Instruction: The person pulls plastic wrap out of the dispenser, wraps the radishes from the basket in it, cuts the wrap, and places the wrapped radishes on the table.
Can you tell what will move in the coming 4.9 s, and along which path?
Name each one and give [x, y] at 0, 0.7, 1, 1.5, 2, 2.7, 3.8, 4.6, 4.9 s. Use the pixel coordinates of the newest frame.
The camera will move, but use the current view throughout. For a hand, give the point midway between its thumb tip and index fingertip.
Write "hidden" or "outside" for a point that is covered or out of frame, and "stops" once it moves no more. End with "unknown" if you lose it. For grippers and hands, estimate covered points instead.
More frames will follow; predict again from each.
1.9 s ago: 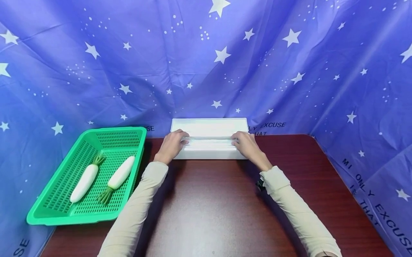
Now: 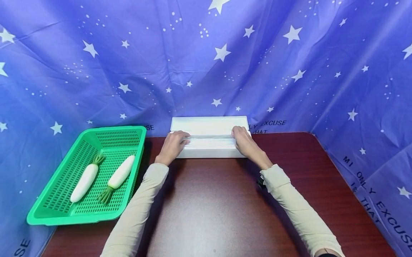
left hand: [192, 139] [201, 139] [200, 140] [198, 140] [193, 141] [189, 138] [186, 138] [183, 137] [182, 137]

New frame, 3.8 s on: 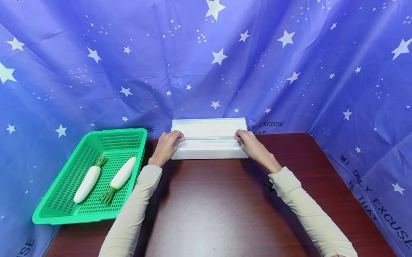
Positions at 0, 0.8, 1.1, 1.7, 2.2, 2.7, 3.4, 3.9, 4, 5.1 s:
left hand: [186, 140] [182, 139] [182, 139] [181, 138] [180, 139] [178, 139] [177, 139] [176, 139] [175, 140] [173, 142]
right hand: [241, 139] [242, 138] [242, 138] [243, 138] [244, 139] [245, 138] [247, 138] [249, 139] [248, 139] [252, 141]

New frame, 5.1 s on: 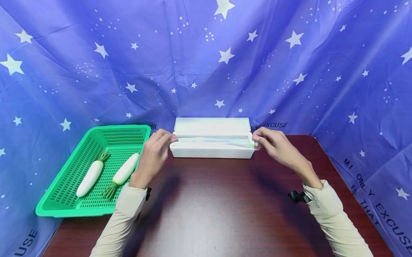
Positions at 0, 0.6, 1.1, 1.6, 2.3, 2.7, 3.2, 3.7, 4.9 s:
clear plastic wrap: [214, 141] [214, 145] [214, 148] [214, 149] [215, 156] [215, 155] [214, 162] [214, 171] [213, 177]
left hand: [178, 140] [176, 144] [176, 147] [175, 151] [175, 165] [174, 162] [177, 173] [183, 191] [186, 201]
right hand: [257, 141] [259, 148] [260, 153] [260, 154] [262, 164] [263, 163] [260, 175] [255, 192] [251, 199]

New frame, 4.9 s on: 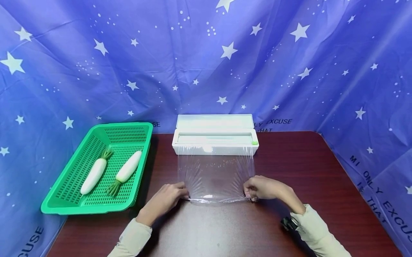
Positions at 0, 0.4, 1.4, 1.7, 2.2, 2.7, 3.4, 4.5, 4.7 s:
left hand: [189, 199] [189, 205] [188, 207] [188, 206] [189, 207] [189, 205] [189, 188] [137, 161] [129, 158]
right hand: [255, 197] [255, 203] [255, 203] [258, 202] [251, 199] [251, 167] [258, 146] [254, 143] [255, 143]

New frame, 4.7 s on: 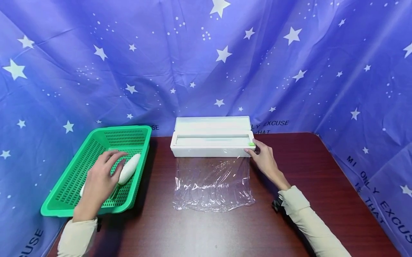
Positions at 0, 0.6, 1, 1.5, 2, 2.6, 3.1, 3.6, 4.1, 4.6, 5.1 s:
white radish with green stalks: [127, 171] [127, 171] [127, 171] [127, 172] [127, 172] [128, 171] [127, 166] [126, 154] [139, 150] [158, 153] [170, 157]
left hand: [127, 160] [123, 170] [126, 182] [123, 181] [123, 162] [130, 171] [129, 169] [127, 155] [141, 151] [160, 154] [173, 158]

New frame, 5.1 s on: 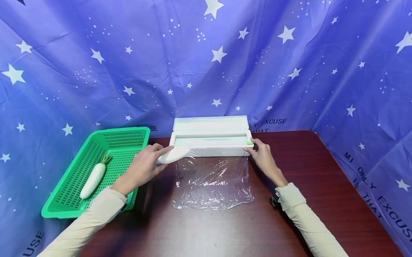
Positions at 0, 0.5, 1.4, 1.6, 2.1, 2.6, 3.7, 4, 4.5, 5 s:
white radish with green stalks: [168, 157] [187, 159] [208, 177] [211, 180] stops
left hand: [171, 158] [189, 160] [211, 178] [213, 181] [215, 186] [217, 186] [201, 194] [200, 204] [193, 209] [189, 204]
right hand: [250, 144] [250, 144] [251, 145] [251, 145] [251, 145] [250, 144] [242, 168] [239, 188] [244, 203] [250, 200]

